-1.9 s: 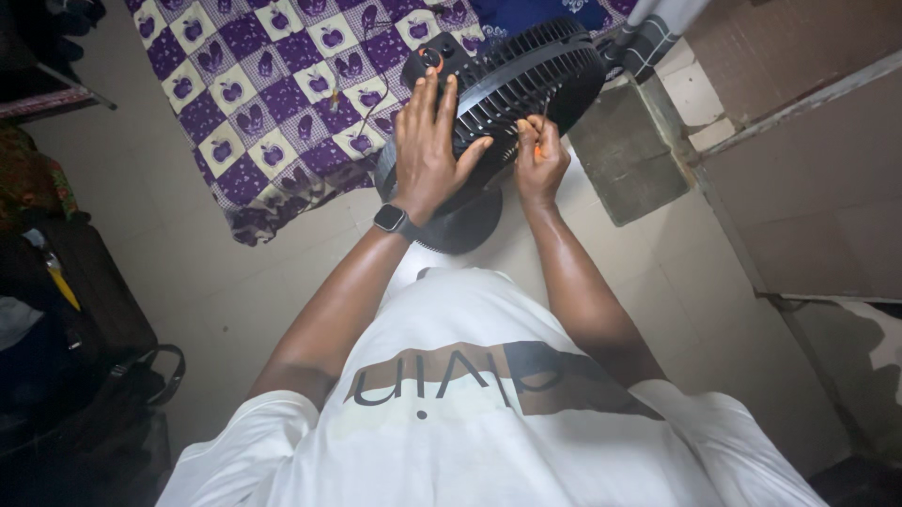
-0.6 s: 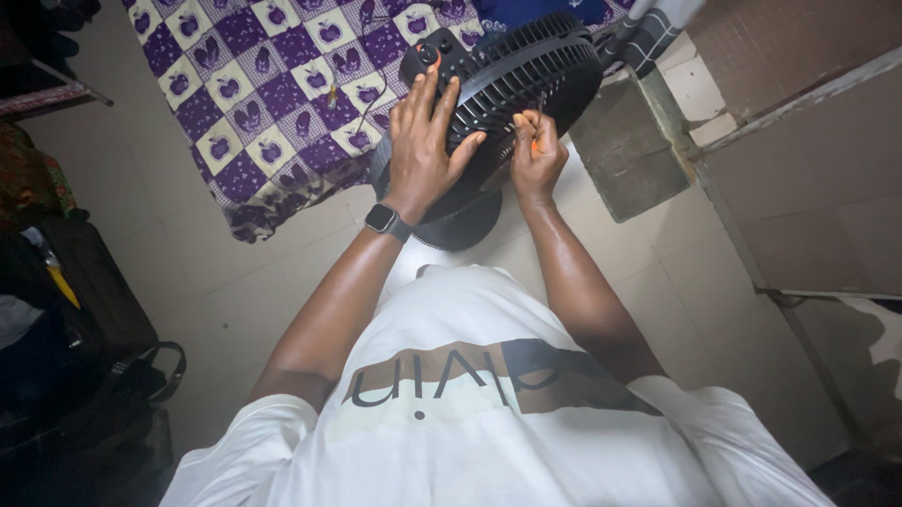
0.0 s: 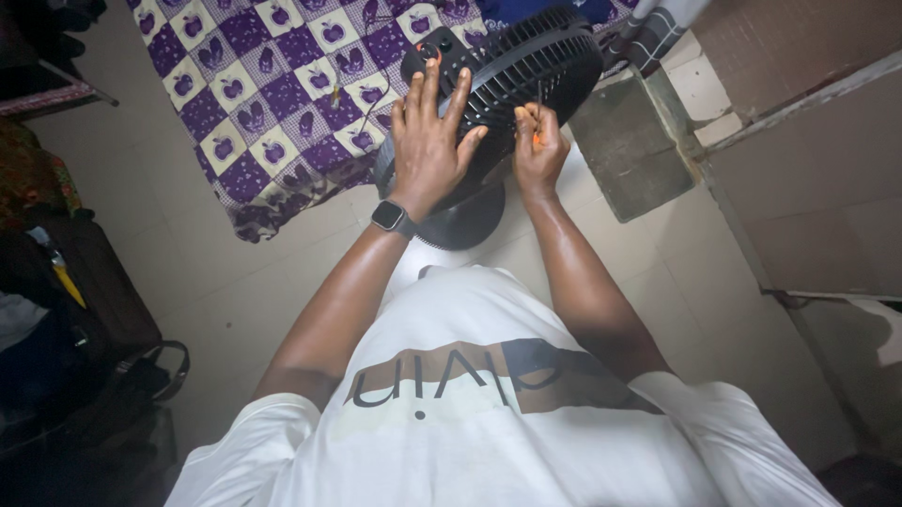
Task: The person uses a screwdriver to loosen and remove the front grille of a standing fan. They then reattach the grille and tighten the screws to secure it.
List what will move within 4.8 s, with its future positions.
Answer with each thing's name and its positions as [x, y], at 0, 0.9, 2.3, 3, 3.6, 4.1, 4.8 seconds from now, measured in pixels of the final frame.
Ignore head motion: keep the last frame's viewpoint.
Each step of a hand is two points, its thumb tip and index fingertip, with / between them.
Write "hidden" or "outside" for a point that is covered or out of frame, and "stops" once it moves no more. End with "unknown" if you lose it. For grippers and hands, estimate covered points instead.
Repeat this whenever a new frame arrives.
orange and black screwdriver: [538, 130] [571, 90] [544, 143] [550, 173] [527, 91] [562, 130] [540, 115]
left hand: [482, 132]/[464, 71] [489, 138]/[449, 58] [473, 142]/[449, 80] [488, 132]/[476, 75] [486, 134]/[466, 71] [486, 131]/[468, 66] [487, 124]/[466, 61]
right hand: [520, 110]/[524, 112] [548, 109]/[547, 101] [540, 178]/[545, 148] [542, 185]/[551, 168] [518, 100]/[524, 83] [547, 109]/[545, 128] [518, 106]/[522, 94]

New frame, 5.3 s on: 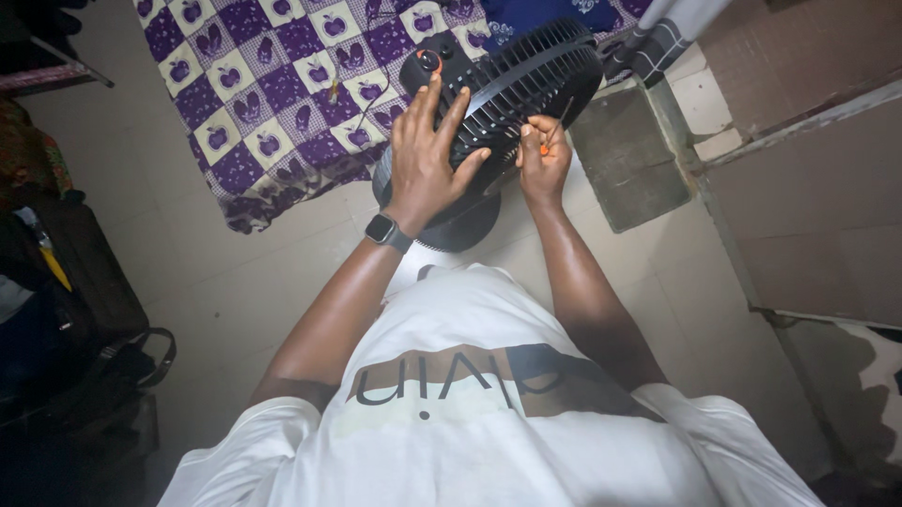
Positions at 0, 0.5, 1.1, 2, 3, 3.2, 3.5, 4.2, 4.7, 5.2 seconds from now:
orange and black screwdriver: [548, 142] [540, 155] [539, 153] [535, 147] [533, 148] [530, 148] [534, 144] [554, 146] [552, 166] [554, 182]
black front fan grille: [519, 113] [517, 120] [516, 119] [513, 116] [513, 117] [508, 115] [516, 116] [522, 110] [519, 119] [512, 130]
left hand: [485, 153]/[463, 90] [480, 162]/[452, 89] [476, 162]/[449, 88] [475, 159]/[448, 86] [464, 171]/[424, 80] [466, 167]/[421, 81] [472, 160]/[427, 79] stops
right hand: [526, 127]/[528, 122] [522, 138]/[524, 131] [520, 135]/[521, 130] [518, 130]/[518, 127] [516, 130]/[516, 126] [514, 129]/[515, 126] [517, 128]/[518, 125] [533, 124]/[536, 131] [546, 186]/[557, 156] [557, 198]/[568, 190]

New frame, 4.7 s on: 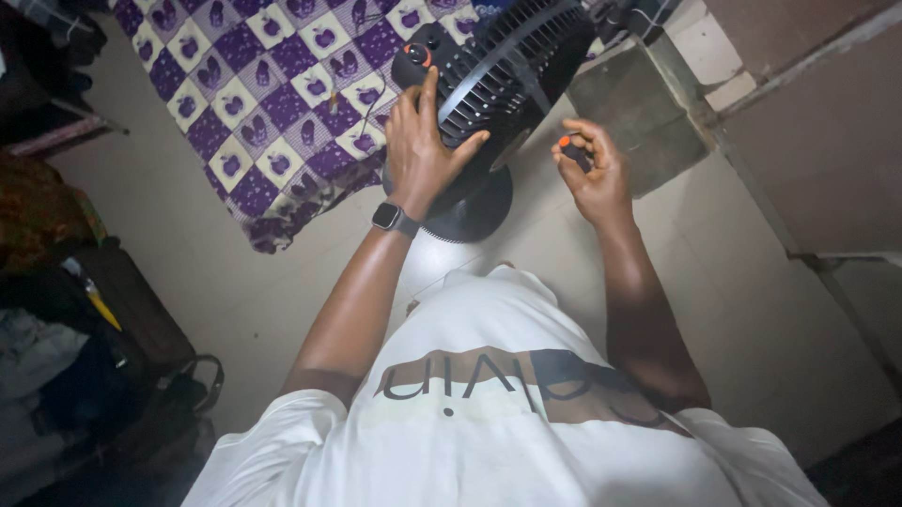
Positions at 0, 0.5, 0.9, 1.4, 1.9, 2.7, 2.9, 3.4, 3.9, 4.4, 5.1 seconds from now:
orange and black screwdriver: [561, 135] [565, 151] [563, 154] [557, 162] [546, 171] [559, 159] [560, 152] [555, 157] [559, 150] [554, 150] [569, 150]
black front fan grille: [521, 93] [516, 106] [512, 107] [511, 105] [512, 103] [511, 107] [509, 105] [507, 103] [509, 104] [506, 108] [488, 117]
left hand: [484, 137]/[428, 69] [484, 138]/[425, 69] [484, 139]/[427, 68] [485, 138]/[427, 67] [489, 136]/[431, 66] [485, 138]/[429, 66] [483, 137]/[426, 67] [484, 134]/[425, 65] [482, 138]/[425, 67] [474, 122]/[452, 61] [474, 138]/[458, 71]
right hand: [558, 157]/[565, 125] [571, 166]/[581, 156] [567, 170]/[579, 160] [562, 175]/[572, 167] [550, 188]/[559, 181] [560, 177]/[574, 165] [566, 174]/[578, 167] [572, 169]/[575, 166] [573, 166]/[579, 159] [565, 171]/[580, 163] [594, 156]/[598, 151]

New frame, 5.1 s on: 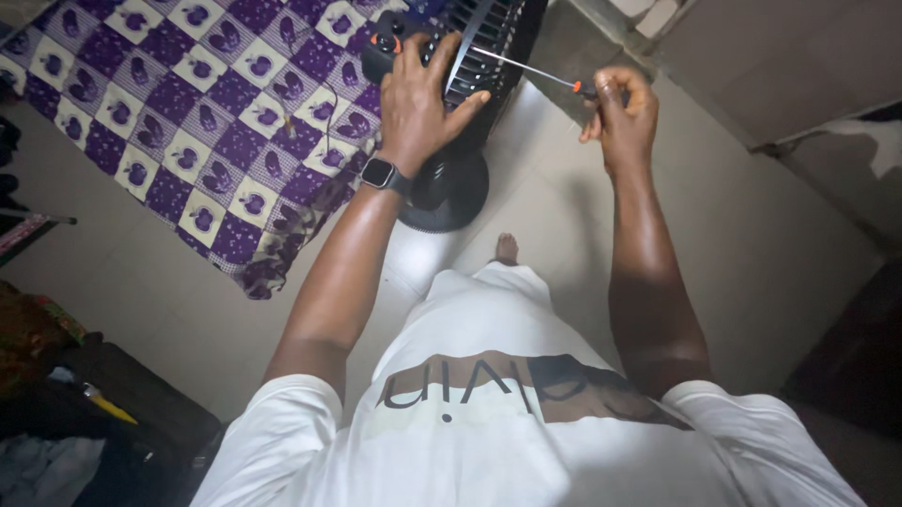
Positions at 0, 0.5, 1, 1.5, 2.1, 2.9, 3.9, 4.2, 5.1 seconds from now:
orange and black screwdriver: [569, 85] [572, 88] [580, 103] [581, 137] [579, 142] [607, 148] [518, 71] [504, 72] [539, 84]
black front fan grille: [493, 70] [488, 53] [475, 59] [463, 67] [469, 72] [471, 81] [482, 82] [481, 76] [489, 84]
left hand: [483, 95]/[453, 32] [470, 76]/[452, 35] [473, 81]/[441, 7] [464, 96]/[451, 21] [467, 95]/[460, 29] [456, 90]/[459, 27] [459, 90]/[462, 24] [459, 89]/[459, 24] [456, 76]/[455, 14]
right hand: [596, 82]/[598, 77] [597, 95]/[601, 83] [601, 112]/[606, 106] [597, 148]/[603, 143] [590, 152]/[594, 145] [594, 167]/[587, 160] [499, 76]/[498, 56] [490, 66]/[497, 55] [527, 75]/[522, 70]

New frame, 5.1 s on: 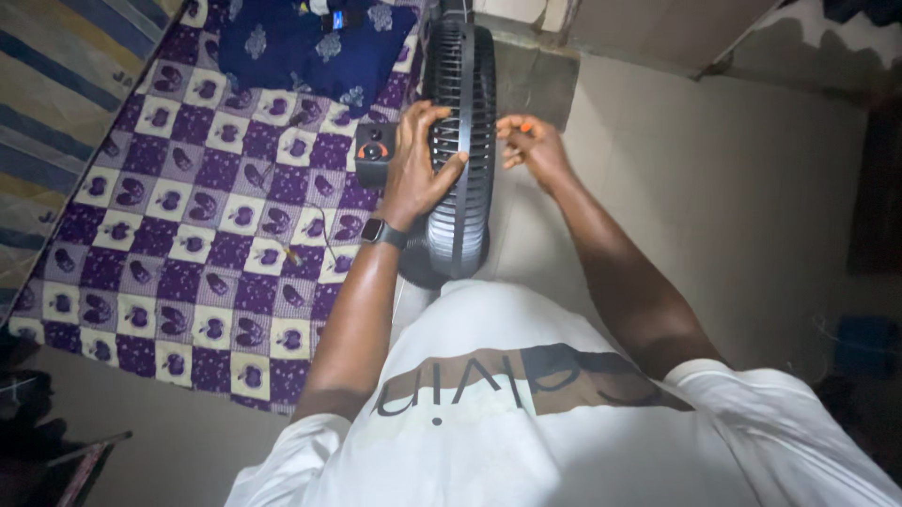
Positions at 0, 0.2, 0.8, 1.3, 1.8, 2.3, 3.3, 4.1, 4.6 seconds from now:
orange and black screwdriver: [524, 125] [523, 132] [509, 138] [523, 139] [518, 151] [512, 153] [508, 153] [513, 129] [514, 136]
right hand: [510, 124]/[503, 121] [506, 143]/[497, 127] [494, 147]/[486, 136] [506, 144]/[500, 131] [501, 155]/[498, 146] [499, 152]/[498, 140] [498, 149]/[495, 137] [494, 137]/[488, 135] [491, 168]/[492, 136]

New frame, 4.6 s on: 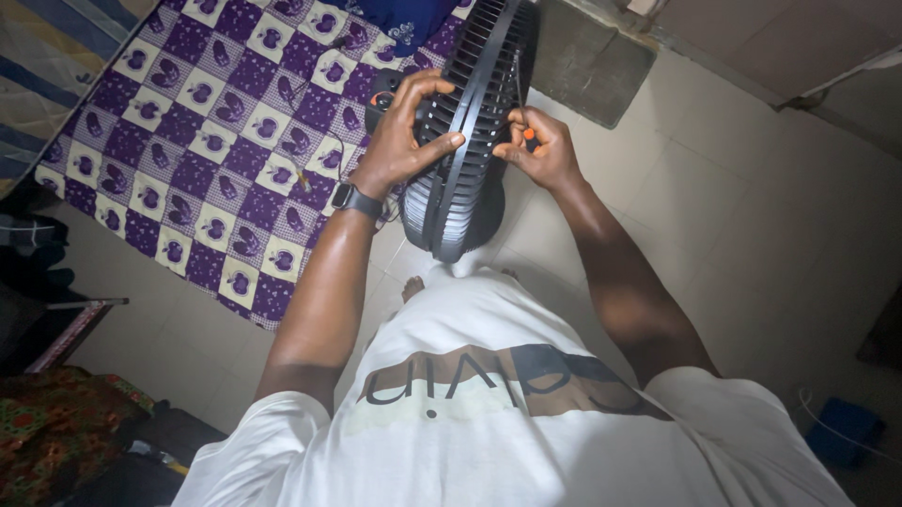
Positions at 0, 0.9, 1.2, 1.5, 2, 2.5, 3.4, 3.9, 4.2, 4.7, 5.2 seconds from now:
orange and black screwdriver: [527, 127] [527, 133] [526, 132] [523, 132] [522, 131] [518, 131] [520, 131] [555, 130] [571, 124] [576, 140] [589, 128]
black front fan grille: [493, 124] [500, 122] [495, 126] [493, 122] [493, 121] [491, 118] [499, 108] [496, 102] [498, 118] [492, 138] [507, 132]
left hand: [464, 142]/[447, 90] [464, 135]/[449, 88] [464, 136]/[449, 90] [461, 132]/[447, 86] [462, 129]/[449, 87] [472, 133]/[448, 85] [503, 129]/[440, 54] [499, 126]/[436, 50] [500, 128]/[441, 58] [496, 121]/[443, 63] [502, 125]/[447, 63]
right hand: [493, 154]/[506, 120] [492, 159]/[511, 127] [492, 155]/[508, 125] [488, 156]/[506, 125] [488, 155]/[503, 126] [484, 155]/[501, 126] [496, 150]/[506, 124] [563, 152]/[552, 119] [583, 144]/[595, 126] [595, 158]/[602, 139] [610, 142]/[615, 126]

